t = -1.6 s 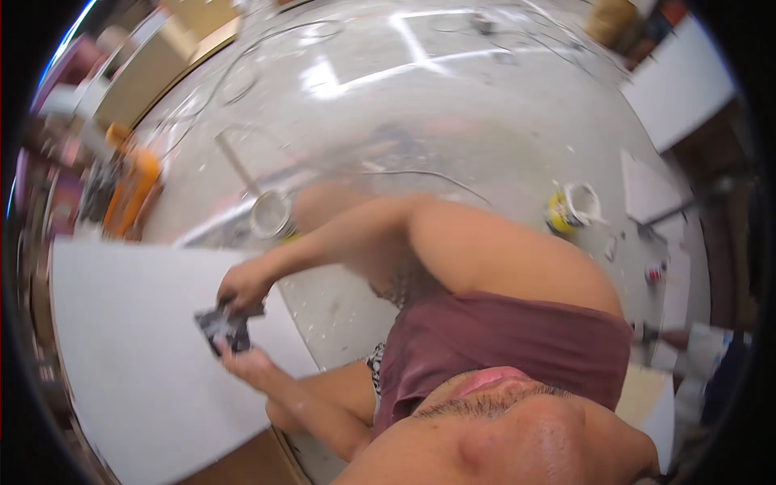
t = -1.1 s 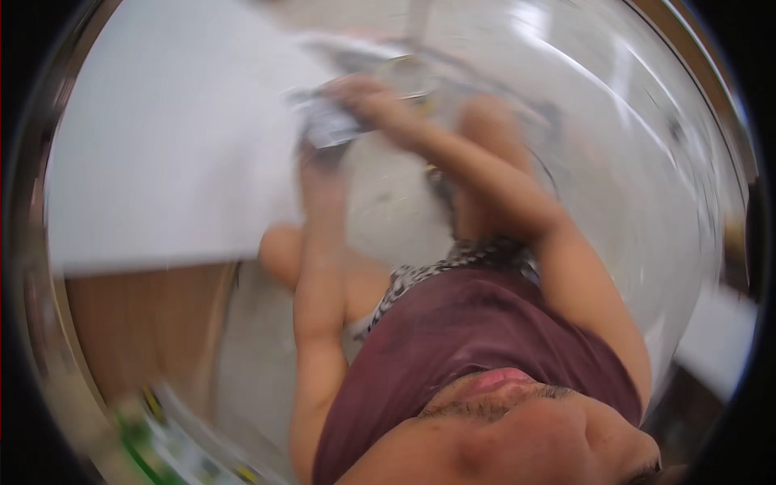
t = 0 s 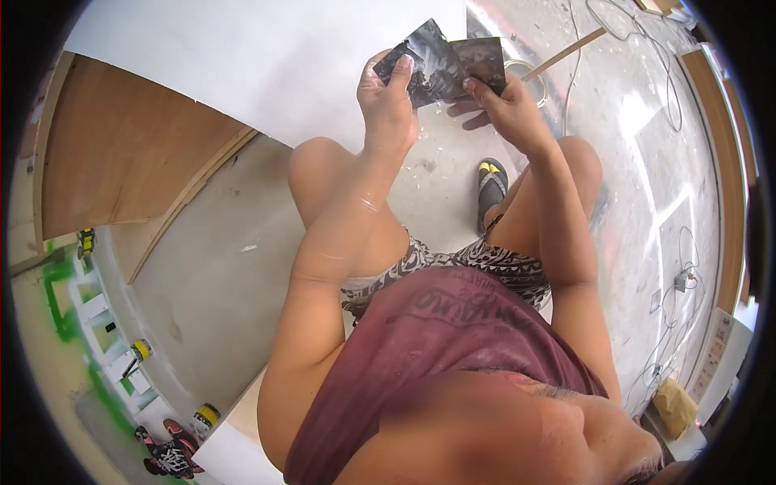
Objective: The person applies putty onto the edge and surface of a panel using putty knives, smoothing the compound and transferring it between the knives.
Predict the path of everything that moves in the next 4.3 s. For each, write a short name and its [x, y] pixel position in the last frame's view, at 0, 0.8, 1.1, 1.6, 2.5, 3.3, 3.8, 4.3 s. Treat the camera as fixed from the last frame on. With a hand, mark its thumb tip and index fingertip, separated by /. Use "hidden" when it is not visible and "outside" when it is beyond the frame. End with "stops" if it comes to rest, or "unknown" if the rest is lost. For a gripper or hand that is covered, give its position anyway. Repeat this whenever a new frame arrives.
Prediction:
dark metal putty knife blade: [422, 63] [436, 81] [401, 65] [431, 46] [413, 33] [419, 41] hidden hidden
dark metal putty knife blade: [478, 67] [522, 48] [480, 85] [532, 57] outside [226, 50] [241, 111] hidden
left hand: [405, 58]/[399, 51] [416, 70]/[425, 65] [375, 58]/[384, 54] [393, 34]/[403, 33] [374, 33]/[389, 30] [379, 35]/[393, 33] [419, 129]/[424, 121] [435, 189]/[437, 181]
right hand: [468, 80]/[460, 81] [525, 59]/[520, 52] [498, 79]/[494, 71] [540, 59]/[540, 53] unknown

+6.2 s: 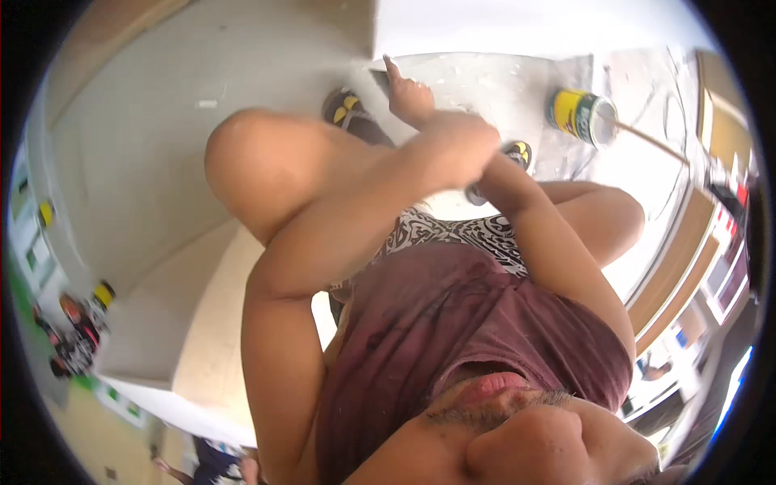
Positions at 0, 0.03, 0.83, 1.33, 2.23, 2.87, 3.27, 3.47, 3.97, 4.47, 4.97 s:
dark metal putty knife blade: hidden hidden [511, 27] [604, 106] [642, 105] [568, 134] [571, 127] [564, 114] [557, 106] [547, 100] [543, 100]
dark metal putty knife blade: [381, 81] [387, 82] [555, 61] [630, 131] [621, 142] [662, 190] [619, 246] [608, 259] [596, 119] [570, 128] [574, 128]
left hand: [471, 161]/[473, 156] [476, 144]/[478, 138] [506, 21]/outside [603, 96]/[604, 82] [656, 90]/[654, 69] [577, 120]/[575, 105] [588, 105]/[584, 92] [585, 97]/[577, 82] [570, 83]/[558, 65] [556, 75]/[544, 59] [555, 75]/[538, 60]
right hand: [398, 94]/[391, 68] [405, 93]/[401, 69] [554, 81]/[567, 55] [648, 149]/[639, 116] [628, 154]/[608, 138] [679, 209]/[676, 186] [632, 265]/[627, 264] [613, 262]/[609, 266] [601, 128]/[600, 128] [576, 131]/[577, 134] [574, 126]/[572, 127]

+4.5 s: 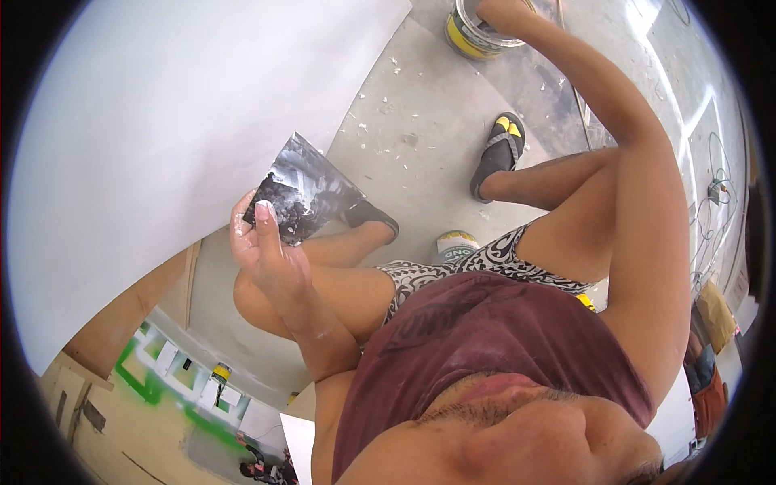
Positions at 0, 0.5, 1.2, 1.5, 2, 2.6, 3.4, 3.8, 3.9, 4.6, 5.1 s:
dark metal putty knife blade: [299, 190] [300, 192] [309, 194] [307, 190] [379, 129] outside [261, 114] [328, 151] [318, 154] [380, 266] [387, 242]
dark metal putty knife blade: [485, 25] [486, 21] [487, 14] [487, 10] outside [602, 32] [476, 100] [418, 115] [409, 122] [575, 304] [544, 260]
left hand: [259, 205]/[258, 187] [258, 208]/[259, 192] [267, 209]/[269, 192] [267, 201]/[271, 184] [340, 130]/[349, 111] outside [220, 151]/[224, 117] [281, 183]/[284, 155] [268, 188]/[269, 160] [308, 271]/[317, 244] [310, 246]/[322, 209]
right hand: [492, 20]/[496, 20] [485, 19]/[487, 20] [479, 34]/[478, 29] [496, 8]/[494, 3] outside [610, 51]/[598, 16] [561, 108]/[502, 103] [464, 131]/[398, 132] [463, 137]/[394, 140] [585, 280]/[530, 324] [547, 228]/[472, 278]

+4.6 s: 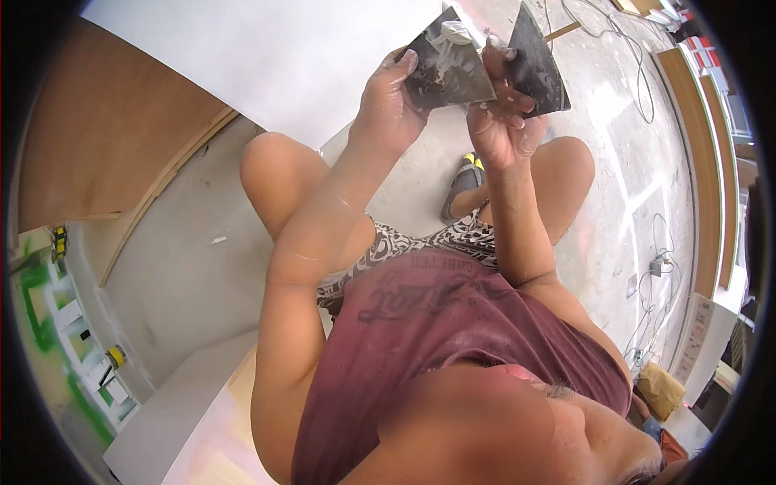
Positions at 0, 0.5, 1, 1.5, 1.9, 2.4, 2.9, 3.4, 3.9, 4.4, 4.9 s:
dark metal putty knife blade: [446, 65] [443, 74] [439, 75] [437, 79] [432, 80] [423, 75] [431, 85] [435, 90] [398, 68] [407, 102] [318, 67]
dark metal putty knife blade: [535, 67] [519, 68] [497, 69] [487, 70] [475, 69] [489, 71] [515, 79] [507, 79] [477, 68] [444, 80] [452, 63]
left hand: [412, 51]/[426, 43] [407, 55]/[420, 49] [403, 59]/[413, 53] [405, 67]/[412, 60] [399, 71]/[411, 65] [392, 68]/[405, 63] [401, 74]/[413, 69] [407, 78]/[417, 73] [373, 64]/[378, 56] [400, 85]/[404, 76] [290, 60]/[296, 57]
right hand: [538, 76]/[519, 53] [519, 73]/[494, 55] [503, 76]/[485, 66] [496, 81]/[486, 80] [490, 88]/[481, 89] [495, 83]/[476, 78] [516, 77]/[476, 64] [512, 78]/[476, 67] [497, 75]/[500, 58] [462, 78]/[467, 65] [453, 63]/[461, 60]

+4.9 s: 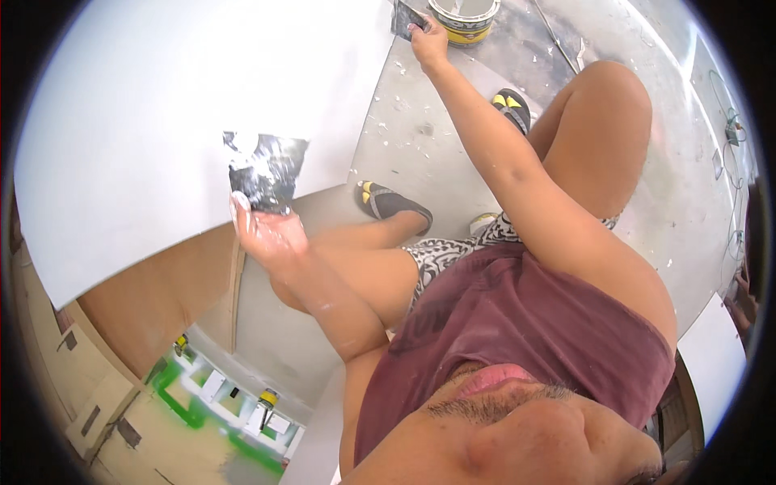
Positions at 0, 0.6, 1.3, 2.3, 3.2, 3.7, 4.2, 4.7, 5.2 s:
dark metal putty knife blade: [264, 170] [282, 167] [287, 164] [284, 167] [276, 179] [275, 182] [274, 177] [270, 179] [264, 186]
dark metal putty knife blade: [407, 21] [377, 14] [378, 23] [387, 42] [344, 93] [385, 58] [353, 67] [351, 70] [348, 74]
left hand: [235, 194]/[240, 176] [249, 186]/[253, 169] [248, 183]/[255, 165] [243, 189]/[246, 171] [239, 199]/[241, 185] [240, 200]/[244, 182] [239, 195]/[242, 177] [236, 199]/[238, 182] [236, 206]/[235, 190]
right hand: [407, 20]/[414, 10] [386, 5]/outside [382, 18]/[385, 9] [387, 43]/[385, 29] [352, 94]/[343, 77] [388, 49]/[389, 50] [359, 78]/[358, 62] [366, 37]/[365, 25] [355, 88]/[352, 70]

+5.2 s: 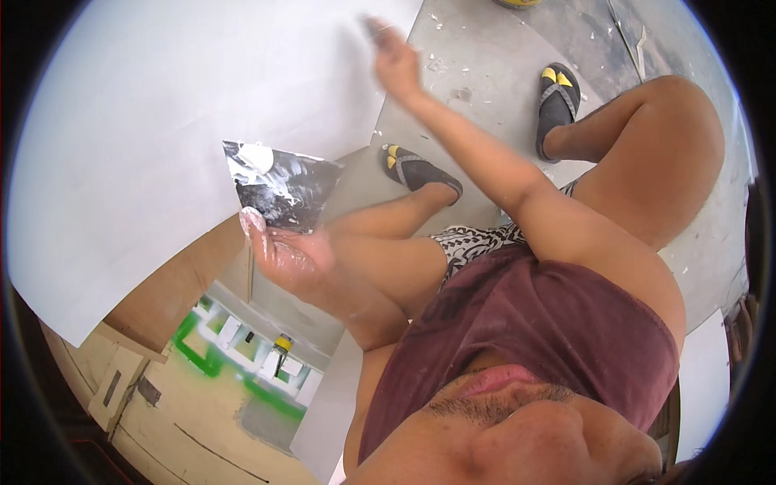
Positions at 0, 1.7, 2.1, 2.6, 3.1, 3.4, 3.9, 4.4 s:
dark metal putty knife blade: [279, 186] [268, 150] [275, 152] [333, 145] [316, 144] stops
dark metal putty knife blade: [372, 29] [312, 111] [319, 77] [325, 65] outside hidden hidden hidden
left hand: [248, 215]/[245, 191] [242, 187]/[241, 164] [248, 189]/[244, 162] [299, 152]/[296, 129] [277, 167]/[280, 144] stops
right hand: [381, 46]/[376, 25] [302, 127]/[274, 102] [308, 61]/[295, 35] [327, 54]/[319, 32] outside outside outside outside

